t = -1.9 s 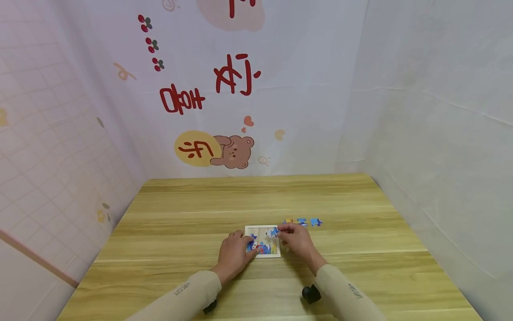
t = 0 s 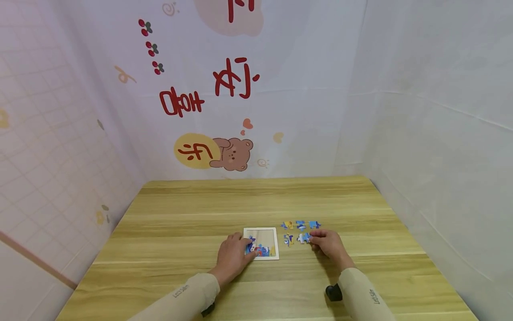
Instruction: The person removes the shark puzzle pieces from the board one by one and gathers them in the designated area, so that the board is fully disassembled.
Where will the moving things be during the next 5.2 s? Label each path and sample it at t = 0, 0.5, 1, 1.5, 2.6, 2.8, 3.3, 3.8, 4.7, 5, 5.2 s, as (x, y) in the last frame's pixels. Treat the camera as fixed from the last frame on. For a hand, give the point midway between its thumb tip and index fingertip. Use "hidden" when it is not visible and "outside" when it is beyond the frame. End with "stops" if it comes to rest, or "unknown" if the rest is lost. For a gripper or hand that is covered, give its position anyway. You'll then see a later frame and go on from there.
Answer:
dark blue puzzle piece: (252, 242) (252, 242) (252, 242) (252, 242) (250, 242) (250, 242) (250, 241) (250, 241) (255, 235) (262, 232) (268, 231)
right hand: (312, 240) (312, 239) (309, 233) (294, 234) (255, 242) (253, 243) (253, 244) (252, 244) (258, 236) (264, 233) (271, 232)

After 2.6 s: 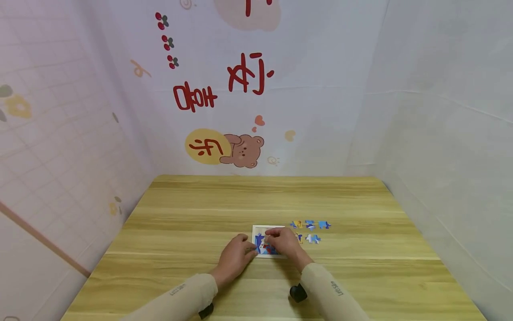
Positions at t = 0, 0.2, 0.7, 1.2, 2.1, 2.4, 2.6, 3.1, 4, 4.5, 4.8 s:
dark blue puzzle piece: (260, 240) (260, 240) (260, 239) (260, 239) (265, 233) (272, 230) (278, 229) (304, 229) (330, 239) stops
right hand: (264, 240) (263, 241) (263, 241) (262, 242) (267, 234) (274, 231) (281, 230) (309, 230) (334, 240) stops

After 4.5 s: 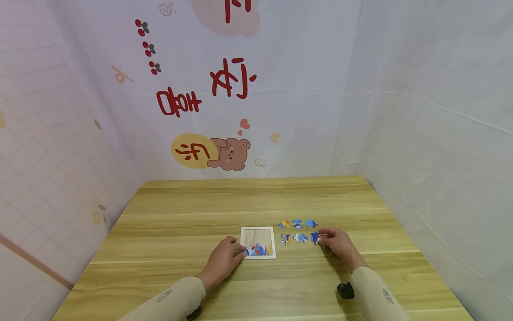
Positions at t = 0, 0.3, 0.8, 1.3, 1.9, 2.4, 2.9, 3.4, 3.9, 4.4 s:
left hand: (245, 256) (245, 256) (244, 255) (252, 251) (256, 252) stops
right hand: (320, 239) (321, 239) (312, 235) (275, 247) (268, 252) (268, 253) (267, 252) (268, 252) (269, 249) (277, 248)

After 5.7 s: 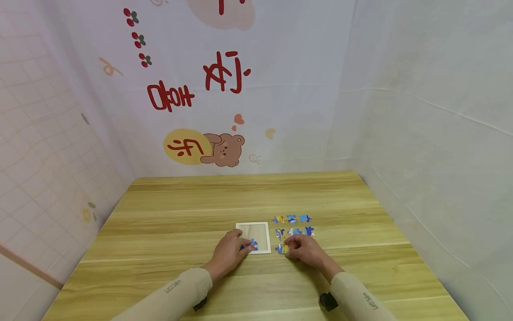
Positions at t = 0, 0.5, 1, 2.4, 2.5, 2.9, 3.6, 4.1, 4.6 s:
blue and red puzzle piece: (254, 245) (254, 245) (254, 245) (251, 244) (251, 244) (251, 243) (251, 241) (259, 238) (276, 236)
left hand: (250, 249) (250, 249) (249, 250) (239, 249) stops
right hand: (286, 253) (286, 252) (284, 248) (252, 250) (252, 250) (251, 248) (253, 246) (261, 242) (278, 239)

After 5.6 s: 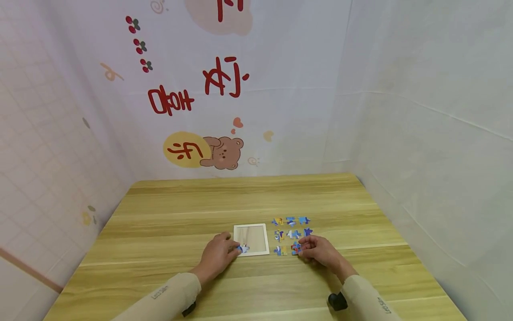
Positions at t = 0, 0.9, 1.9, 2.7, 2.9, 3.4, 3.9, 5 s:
blue and white corner puzzle piece: (244, 249) (244, 249) (241, 249) (241, 249) (240, 248) (241, 248) (247, 245) (293, 238)
right hand: (300, 252) (300, 252) (244, 250) (242, 253) (242, 252) (242, 252) (248, 248) (296, 241)

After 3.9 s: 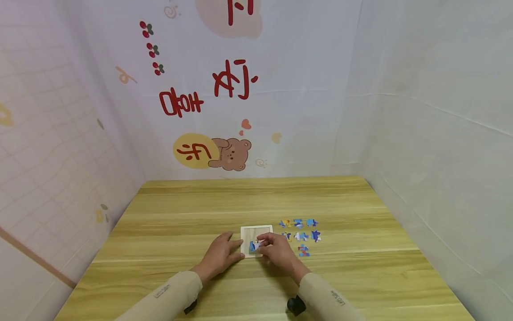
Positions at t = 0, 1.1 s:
blue and white corner puzzle piece: (255, 245) (301, 239)
right hand: (256, 248) (305, 242)

